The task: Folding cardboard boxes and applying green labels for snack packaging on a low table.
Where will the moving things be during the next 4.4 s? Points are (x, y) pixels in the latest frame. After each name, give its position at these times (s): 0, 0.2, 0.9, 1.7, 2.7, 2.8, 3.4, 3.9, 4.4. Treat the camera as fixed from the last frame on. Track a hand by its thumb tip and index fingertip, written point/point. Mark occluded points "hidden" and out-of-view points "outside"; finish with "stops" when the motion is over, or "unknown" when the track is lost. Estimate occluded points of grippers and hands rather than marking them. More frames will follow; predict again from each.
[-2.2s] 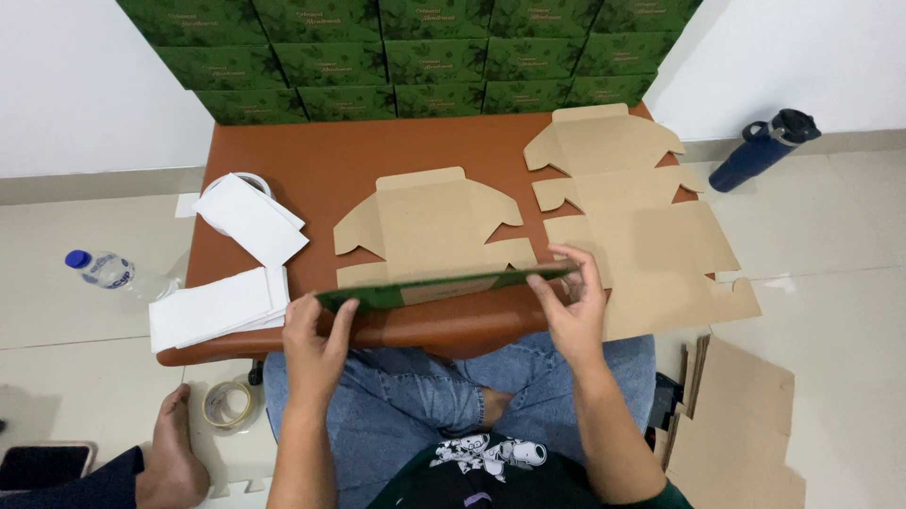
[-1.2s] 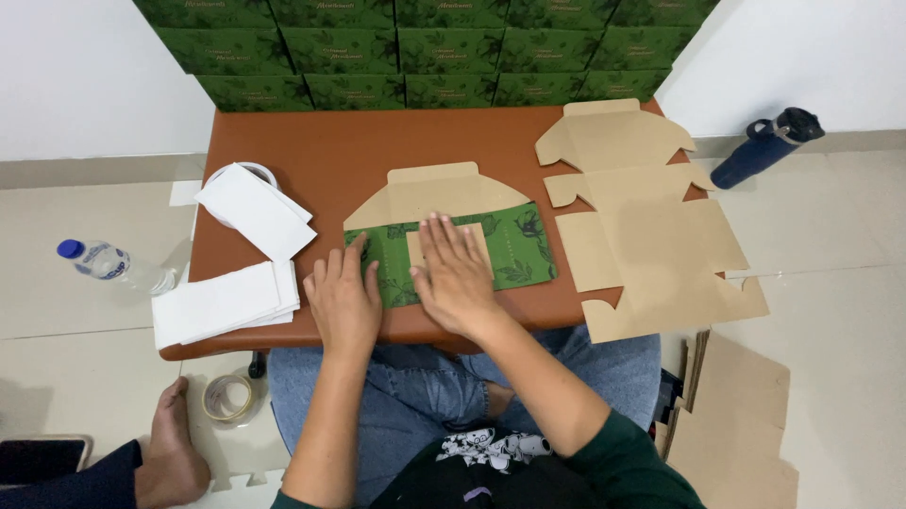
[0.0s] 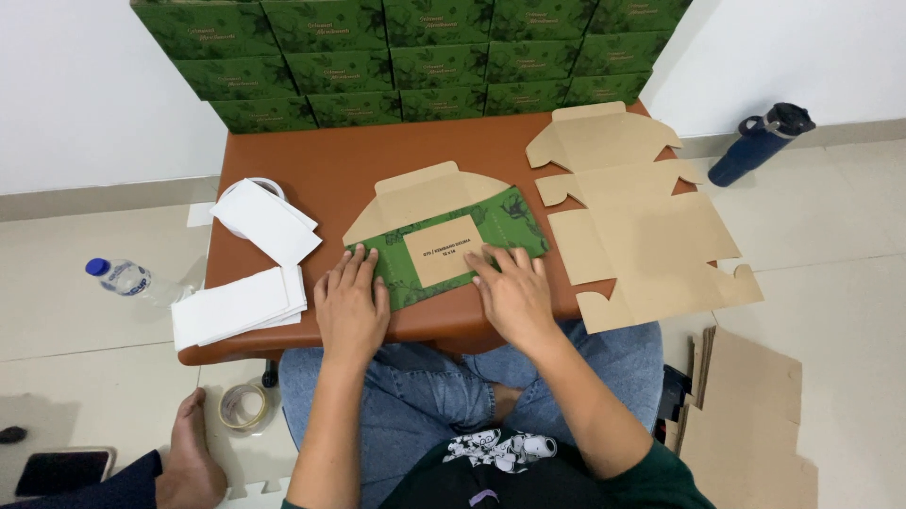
green printed cardboard box blank: (443, 240) (443, 243) (432, 251) (472, 243) (476, 248) (482, 248) (494, 244) (490, 254) (495, 245)
left hand: (379, 281)/(376, 255) (393, 308)/(392, 283) (411, 318)/(415, 289) (407, 311)/(400, 285) (441, 279)/(385, 224) (463, 279)/(413, 219) (528, 291)/(488, 245) (481, 202)/(456, 173) (510, 308)/(488, 260)
right hand: (477, 279)/(466, 263) (476, 260)/(474, 246) (415, 266)/(427, 223) (546, 219)/(530, 174) (540, 282)/(482, 253) (541, 279)/(494, 235) (548, 268)/(501, 239) (545, 268)/(501, 242) (548, 268)/(514, 236)

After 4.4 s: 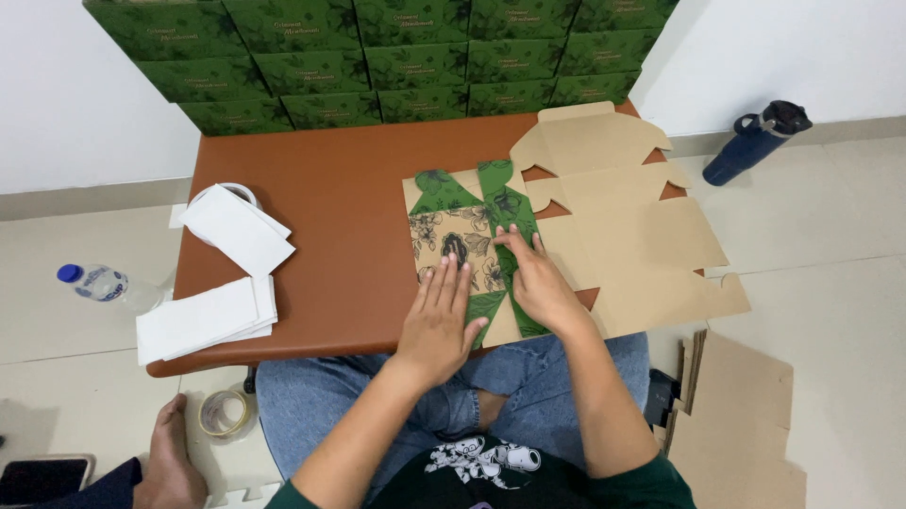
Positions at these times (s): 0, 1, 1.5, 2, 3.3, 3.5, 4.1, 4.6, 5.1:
green printed cardboard box blank: (474, 250) (475, 252) (435, 259) (436, 261) (436, 256) (451, 254) (444, 245) (434, 245) (429, 243)
left hand: (489, 315)/(467, 266) (435, 276)/(432, 208) (352, 301)/(330, 264) (382, 248)/(341, 220) (310, 280)/(316, 260) (307, 281)/(313, 262) (522, 276)/(538, 258) (523, 263)/(518, 206) (513, 256)/(540, 250)
right hand: (528, 273)/(493, 241) (536, 270)/(512, 219) (522, 267)/(500, 223) (516, 268)/(498, 232) (546, 245)/(535, 228) (575, 251)/(565, 234) (590, 277)/(565, 255) (559, 261)/(576, 226) (569, 273)/(547, 270)

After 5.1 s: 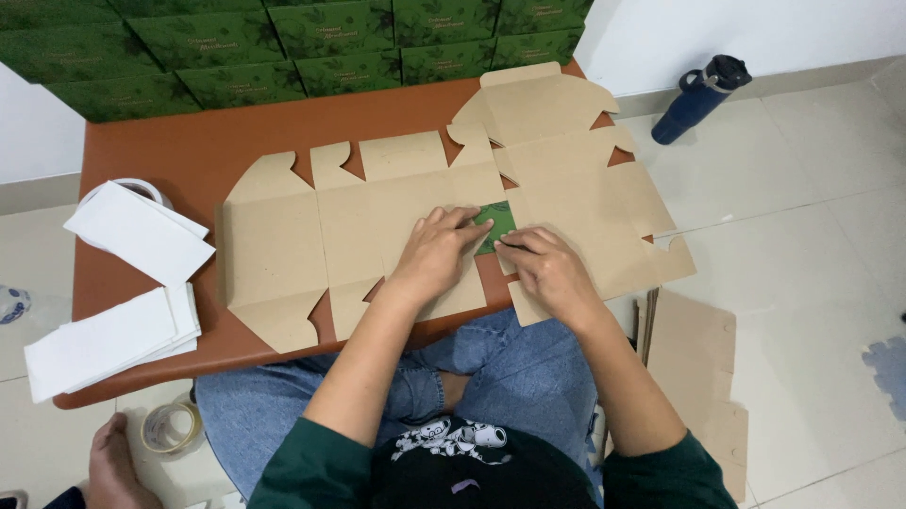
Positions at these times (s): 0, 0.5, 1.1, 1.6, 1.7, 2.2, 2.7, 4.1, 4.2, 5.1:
left hand: (462, 239)/(491, 230) (456, 237)/(486, 228) (444, 232)/(482, 219) (409, 202)/(439, 178) (369, 203)/(392, 169) (416, 290)/(420, 254) (395, 263)/(400, 236) (333, 270)/(329, 232) (324, 263)/(327, 230) (285, 351)/(250, 324)
right hand: (521, 253)/(499, 252) (483, 268)/(478, 256) (487, 274)/(476, 254) (489, 251)/(477, 250) (485, 248)/(480, 249) (477, 250)/(465, 219) (426, 275)/(438, 228) (351, 279)/(374, 222) (337, 280)/(368, 220) (321, 285)/(340, 203)

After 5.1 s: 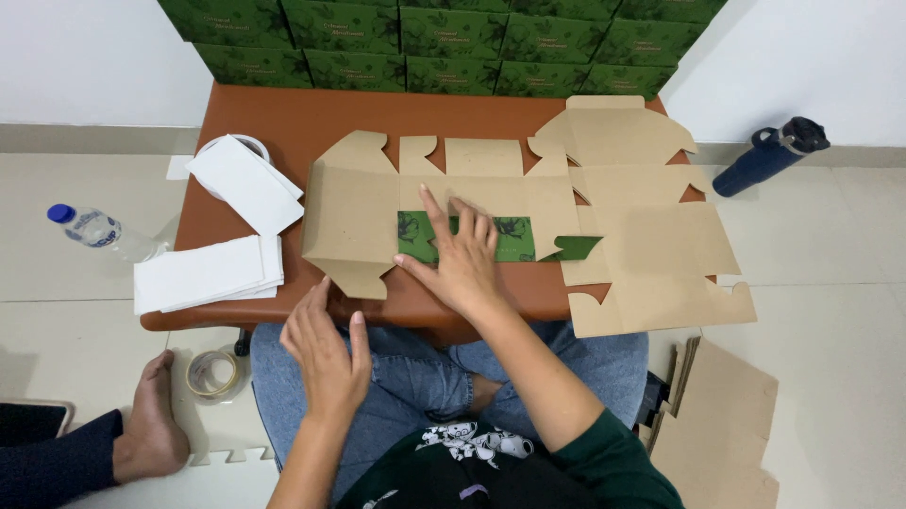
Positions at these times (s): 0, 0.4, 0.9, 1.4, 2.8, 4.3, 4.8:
left hand: (356, 312)/(331, 281) (370, 268)/(341, 248) (364, 262)/(338, 254) (364, 263)/(343, 251) (457, 257)/(427, 217) (480, 285)/(444, 226) (478, 288)/(440, 224)
right hand: (395, 258)/(427, 186) (398, 253)/(407, 216) (400, 259)/(409, 215) (489, 253)/(494, 205) (494, 311)/(478, 296) (508, 293)/(487, 272) (498, 291)/(510, 251)

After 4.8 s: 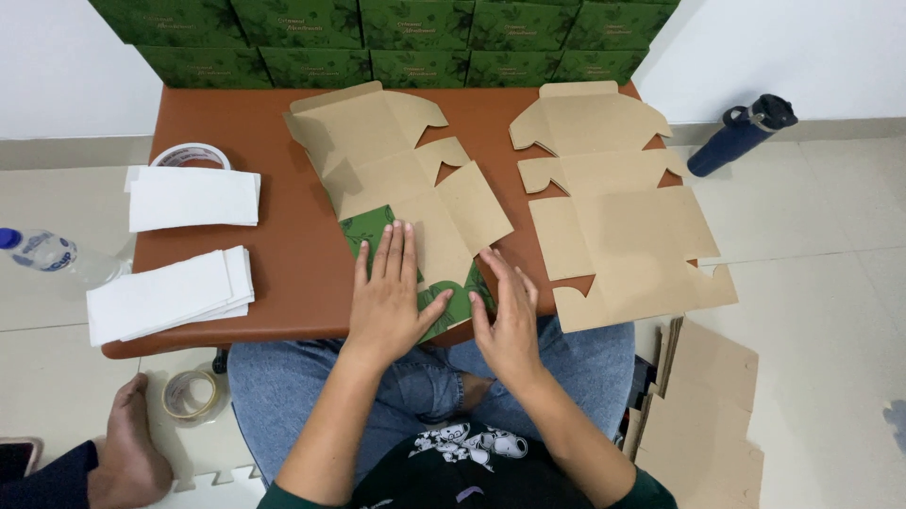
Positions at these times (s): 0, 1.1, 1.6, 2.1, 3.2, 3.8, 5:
green printed cardboard box blank: (405, 208) (395, 208) (392, 205) (386, 205) (387, 212) (390, 205) (391, 214)
left hand: (452, 291)/(410, 229) (450, 290)/(413, 238) (449, 290)/(414, 238) (448, 289)/(413, 235) (451, 290)/(414, 239) (451, 290)/(415, 239) (438, 274)/(409, 227)
right hand: (473, 293)/(482, 253) (439, 217)/(418, 196) (426, 210)/(425, 183) (429, 210)/(413, 173) (408, 170)/(397, 144) (365, 144)/(385, 116) (451, 209)/(458, 159)

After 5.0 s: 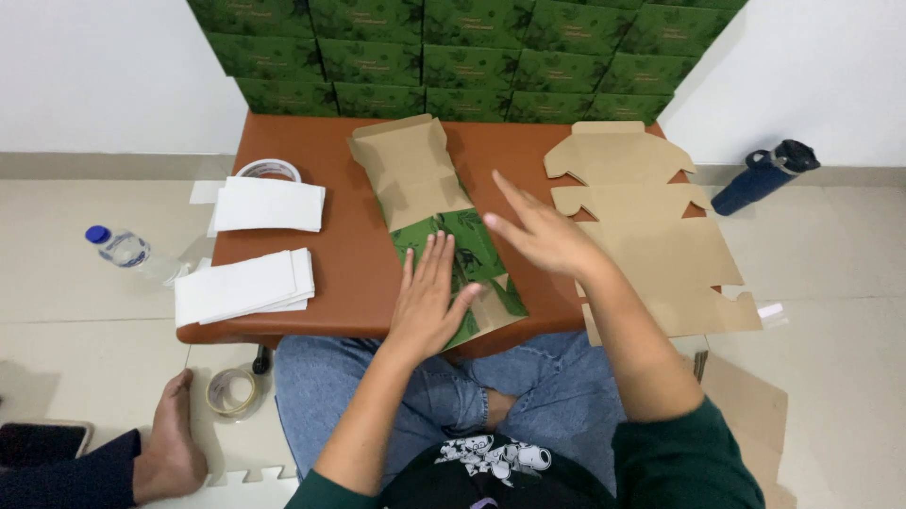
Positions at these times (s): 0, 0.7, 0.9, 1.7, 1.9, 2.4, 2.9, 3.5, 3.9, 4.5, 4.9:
green printed cardboard box blank: (436, 226) (463, 228) (476, 228) (483, 223) (479, 217) (471, 218) (467, 216) (465, 226) (496, 241) (460, 227) (456, 224)
left hand: (477, 281)/(450, 239) (463, 356)/(480, 328) (502, 379)/(524, 352) (491, 263)/(490, 256) (494, 257)/(498, 257) (492, 260)/(499, 258) (494, 263)/(498, 271) (494, 297)/(504, 306) (420, 304)/(437, 309) (452, 326)/(448, 311) (446, 321)/(438, 327)
right hand: (493, 222)/(499, 178) (564, 296)/(572, 299) (595, 281)/(603, 271) (551, 321)/(544, 318) (560, 298)/(554, 298) (541, 292)/(539, 287) (529, 288)/(519, 278) (603, 266)/(562, 249) (580, 334)/(542, 345) (493, 300)/(485, 285) (484, 289)/(485, 286)

